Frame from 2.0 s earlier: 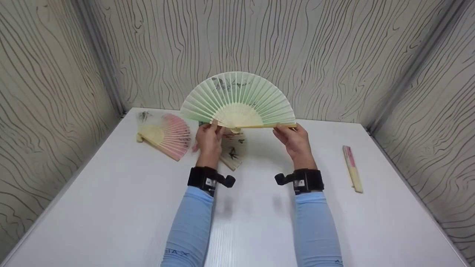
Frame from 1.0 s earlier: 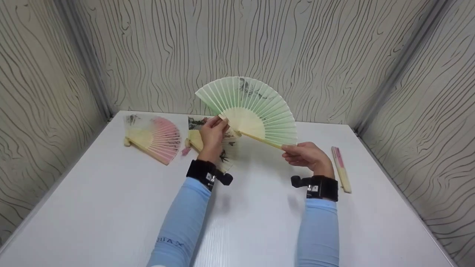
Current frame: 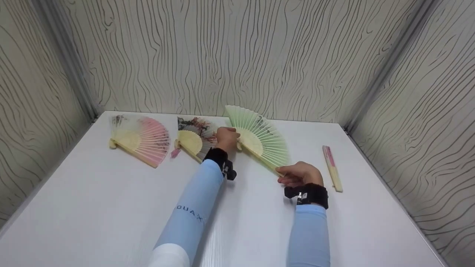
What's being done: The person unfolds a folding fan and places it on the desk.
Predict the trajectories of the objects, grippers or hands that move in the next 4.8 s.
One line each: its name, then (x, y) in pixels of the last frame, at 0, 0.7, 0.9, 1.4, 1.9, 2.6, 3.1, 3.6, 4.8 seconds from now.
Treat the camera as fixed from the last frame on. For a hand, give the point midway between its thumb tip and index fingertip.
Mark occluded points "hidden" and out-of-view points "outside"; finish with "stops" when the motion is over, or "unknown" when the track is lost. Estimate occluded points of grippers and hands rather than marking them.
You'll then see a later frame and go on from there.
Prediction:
green folding fan: (258, 136) (262, 143) (262, 144) (259, 144) (256, 147) stops
pink and white blossom folding fan: (332, 168) (332, 168) (332, 168) (332, 168) (332, 168) (328, 169) (318, 177) (316, 175) (275, 134)
left hand: (243, 140) (248, 150) (248, 151) (248, 147) (296, 145) (330, 174) (323, 177) (320, 175) (280, 143)

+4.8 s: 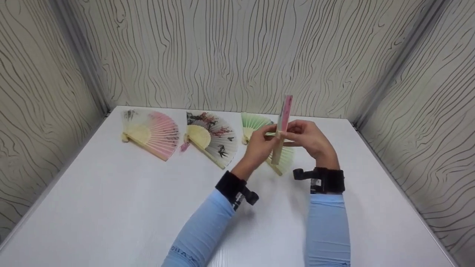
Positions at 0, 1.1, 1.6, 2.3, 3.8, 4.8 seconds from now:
pink and white blossom folding fan: (282, 129) (243, 120) (246, 118) (245, 117) (247, 111) (244, 105)
left hand: (287, 138) (248, 131) (248, 130) (248, 130) (241, 129) (235, 126)
right hand: (286, 140) (249, 132) (251, 131) (252, 132) (258, 128) (264, 124)

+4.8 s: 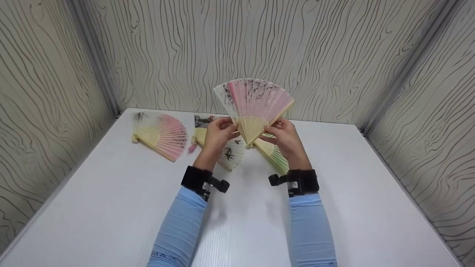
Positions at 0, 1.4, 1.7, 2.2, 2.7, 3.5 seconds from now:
pink and white blossom folding fan: (252, 108) (246, 97) (243, 96) (255, 97) (310, 111) (333, 139)
left hand: (243, 129) (230, 127) (226, 127) (235, 121) (287, 123) (311, 144)
right hand: (271, 127) (276, 127) (283, 125) (308, 138) (352, 156) (369, 177)

